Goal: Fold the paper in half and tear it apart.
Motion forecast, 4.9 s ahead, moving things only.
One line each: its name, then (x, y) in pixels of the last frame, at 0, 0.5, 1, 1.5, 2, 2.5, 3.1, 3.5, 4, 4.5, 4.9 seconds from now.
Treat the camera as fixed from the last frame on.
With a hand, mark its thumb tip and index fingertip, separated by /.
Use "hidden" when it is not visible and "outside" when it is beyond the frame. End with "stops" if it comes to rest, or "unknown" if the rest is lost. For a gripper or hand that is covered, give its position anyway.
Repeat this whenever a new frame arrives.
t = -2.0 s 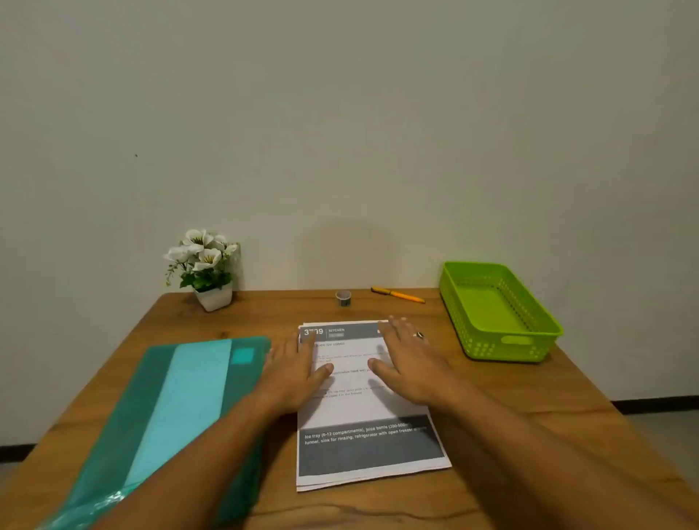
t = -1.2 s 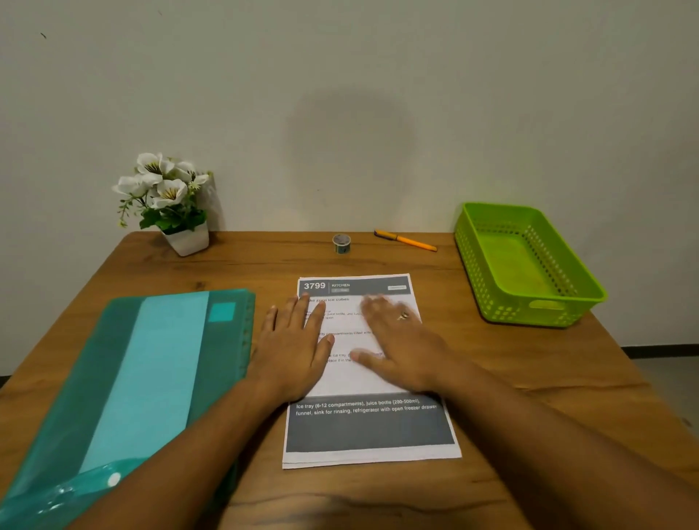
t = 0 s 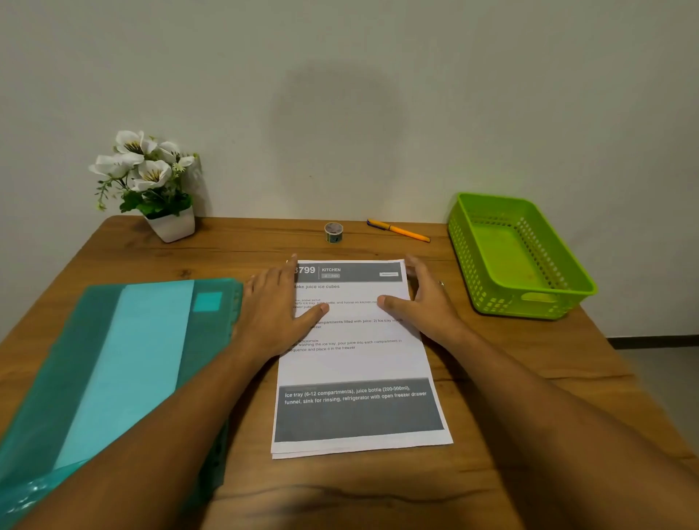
white printed paper sheet: (356, 345) (350, 343) (358, 346) (358, 366) (355, 364) (357, 361) (355, 364) (352, 365) (357, 362) stops
left hand: (330, 302)/(294, 254) (316, 299)/(274, 243) (298, 289)/(293, 287) (320, 298)/(320, 301) (334, 327)/(341, 298) (325, 321)/(298, 286) (321, 321)/(306, 282) (318, 320)/(305, 283) (330, 334)/(311, 291) (330, 337)/(314, 297) (333, 337)/(319, 296)
right hand: (376, 300)/(407, 256) (404, 281)/(409, 256) (404, 280)/(403, 276) (376, 309)/(382, 310) (358, 328)/(354, 299) (389, 328)/(406, 293) (365, 327)/(383, 292) (357, 331)/(369, 293) (380, 328)/(393, 300) (383, 338)/(392, 300) (381, 340)/(386, 295)

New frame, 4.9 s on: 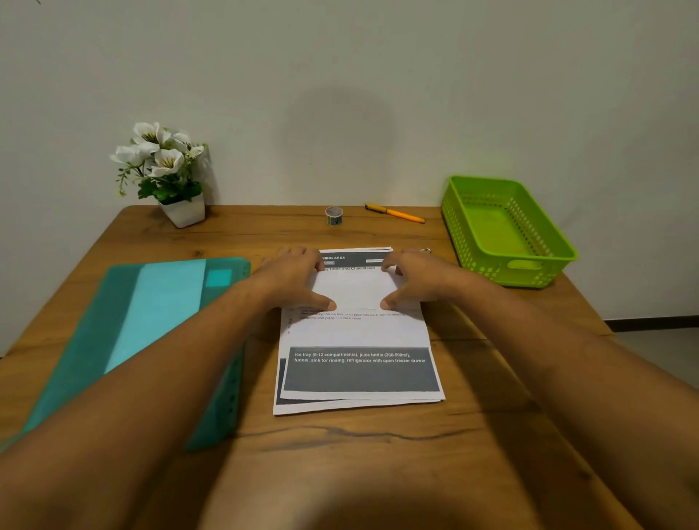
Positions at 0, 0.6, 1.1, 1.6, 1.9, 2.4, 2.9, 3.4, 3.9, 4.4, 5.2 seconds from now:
white printed paper sheet: (356, 326) (356, 325) (360, 325) (356, 310) (358, 312) (349, 308) (376, 307) (353, 308) (356, 308) stops
left hand: (335, 306)/(322, 270) (350, 299)/(348, 255) (319, 304)/(317, 274) (321, 292)/(327, 280) (343, 308)/(335, 289) (338, 301)/(336, 271) (373, 299)/(363, 268) (333, 292)/(326, 262) (331, 292)/(325, 262) (345, 308)/(334, 269) (338, 307)/(334, 262)
right hand: (380, 307)/(384, 268) (355, 299)/(358, 256) (394, 302)/(397, 271) (391, 289)/(379, 275) (374, 310)/(379, 289) (348, 301)/(352, 271) (391, 295)/(401, 266) (372, 295)/(386, 264) (388, 295)/(394, 266) (384, 305)/(388, 264) (384, 307)/(381, 263)

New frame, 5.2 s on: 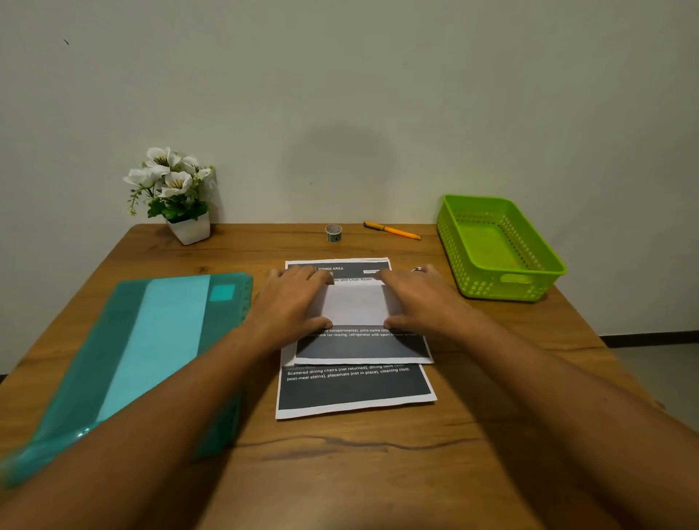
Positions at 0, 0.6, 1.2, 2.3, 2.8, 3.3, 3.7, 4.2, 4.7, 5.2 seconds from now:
white printed paper sheet: (357, 318) (355, 302) (348, 308) (357, 308) (350, 302) (337, 272) (337, 270) (315, 248) (347, 253) (342, 248)
left hand: (337, 320)/(333, 276) (328, 312)/(336, 295) (333, 309)/(330, 282) (339, 316)/(322, 290) (322, 295)/(314, 279) (329, 239)/(333, 234) (318, 193)/(325, 198) (264, 177)/(273, 181) (294, 215)/(291, 198) (323, 197)/(321, 195)
right hand: (381, 320)/(378, 278) (381, 310)/(370, 290) (360, 312)/(359, 291) (379, 311)/(394, 280) (378, 312)/(393, 279) (335, 239)/(335, 252) (331, 221)/(330, 236) (369, 258)/(363, 272) (379, 221)/(380, 225) (368, 202)/(363, 197)

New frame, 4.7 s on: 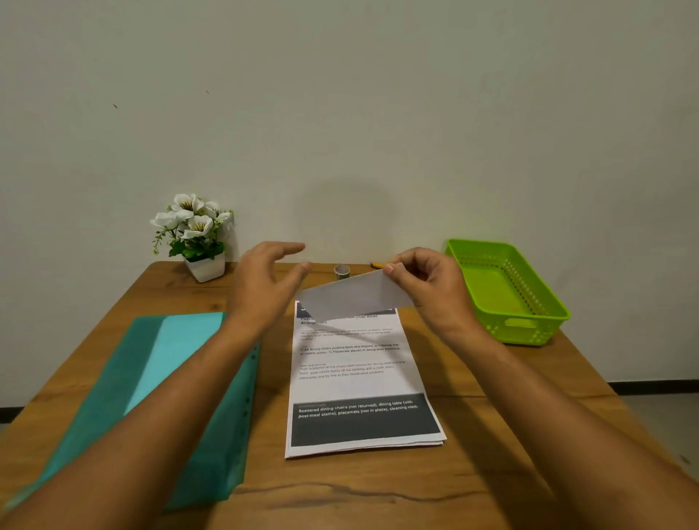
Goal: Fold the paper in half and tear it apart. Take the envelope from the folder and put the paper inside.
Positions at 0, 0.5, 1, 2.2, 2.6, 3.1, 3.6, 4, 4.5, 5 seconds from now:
white printed paper sheet: (356, 296) (352, 292) (358, 297) (361, 325) (369, 344) (370, 346) (370, 345) (360, 344) (360, 354) (360, 354)
teal plastic folder: (166, 398) (166, 398) (166, 398) (166, 398) (166, 398) (166, 398) (166, 398) (166, 398) (177, 396) (156, 409)
left hand: (307, 260)/(305, 244) (335, 245)/(333, 243) (344, 242)/(348, 242) (312, 290)/(314, 299) (329, 327)/(332, 311) (345, 346)/(345, 323) (343, 346)/(336, 318) (336, 342)/(321, 309) (140, 414)/(141, 411) (116, 470)/(111, 471)
right hand: (386, 266)/(388, 270) (376, 249)/(372, 245) (348, 257)/(349, 275) (403, 305)/(404, 315) (417, 325)/(404, 325) (353, 347)/(349, 324) (404, 345)/(403, 323) (396, 343)/(397, 323) (176, 428)/(181, 433) (148, 440)/(152, 429)

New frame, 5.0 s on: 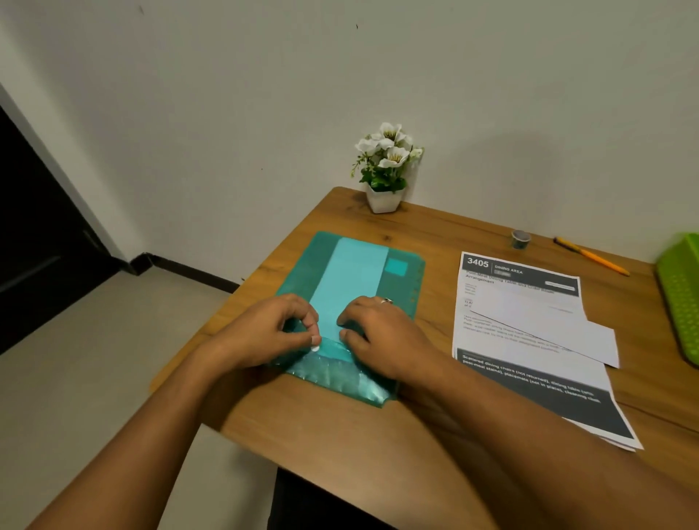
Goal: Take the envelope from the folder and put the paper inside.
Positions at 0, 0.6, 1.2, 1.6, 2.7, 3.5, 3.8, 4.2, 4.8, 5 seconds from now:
teal plastic folder: (344, 306) (343, 308) (344, 304) (344, 303) (324, 307) (345, 294) stops
white envelope: hidden hidden hidden (340, 340) (373, 279) (514, 215) (510, 247) (483, 271) (481, 260) (477, 257)
left hand: (320, 340)/(317, 339) (319, 358)/(330, 333) (320, 322)/(320, 327) (328, 345)/(324, 324) (331, 341)/(328, 333) (447, 230)/(454, 201) (478, 268)/(484, 251) (468, 299)/(466, 279) (508, 302)/(507, 301) (501, 303)/(500, 299)
right hand: (341, 328)/(339, 320) (333, 364)/(340, 316) (348, 341)/(350, 338) (349, 330)/(345, 331) (387, 228)/(399, 235) (553, 211)/(544, 201) (562, 284)/(566, 262) (527, 309)/(532, 296) (555, 311)/(549, 296) (537, 318)/(549, 289)

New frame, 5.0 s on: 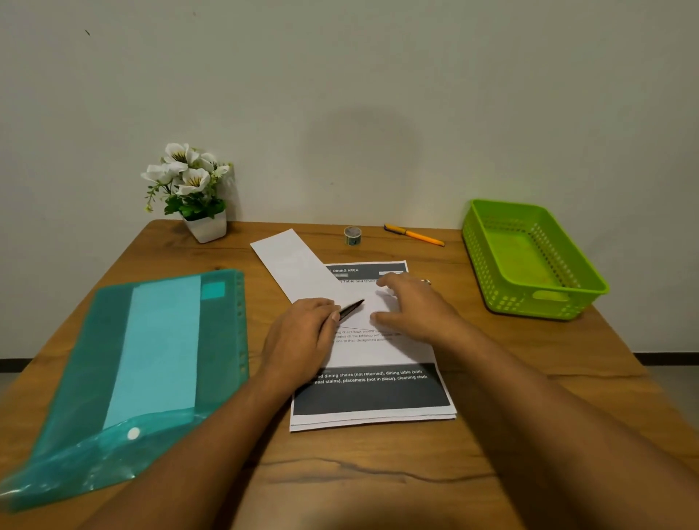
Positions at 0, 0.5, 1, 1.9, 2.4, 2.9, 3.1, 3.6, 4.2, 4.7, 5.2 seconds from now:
white printed paper sheet: (377, 311) (382, 318) (401, 348) (418, 348) (397, 358) (380, 348) (375, 347) (366, 334) (360, 334) (354, 323) hidden
left hand: (333, 312)/(337, 306) (335, 314)/(336, 302) (335, 312)/(336, 302) (337, 320)/(345, 301) (342, 324)/(348, 303) (345, 324)/(351, 314) (345, 325)/(351, 315) (350, 326)/(354, 318) (340, 329)/(351, 315) stops
right hand: (371, 315)/(378, 282) (373, 322)/(378, 280) (386, 333)/(393, 313) (416, 305)/(404, 304) (395, 315)/(385, 317) (375, 319)/(375, 310) (369, 319)/(372, 308) (375, 323)/(377, 303) (381, 331)/(380, 312) (374, 326)/(378, 304) (365, 317)/(365, 313)

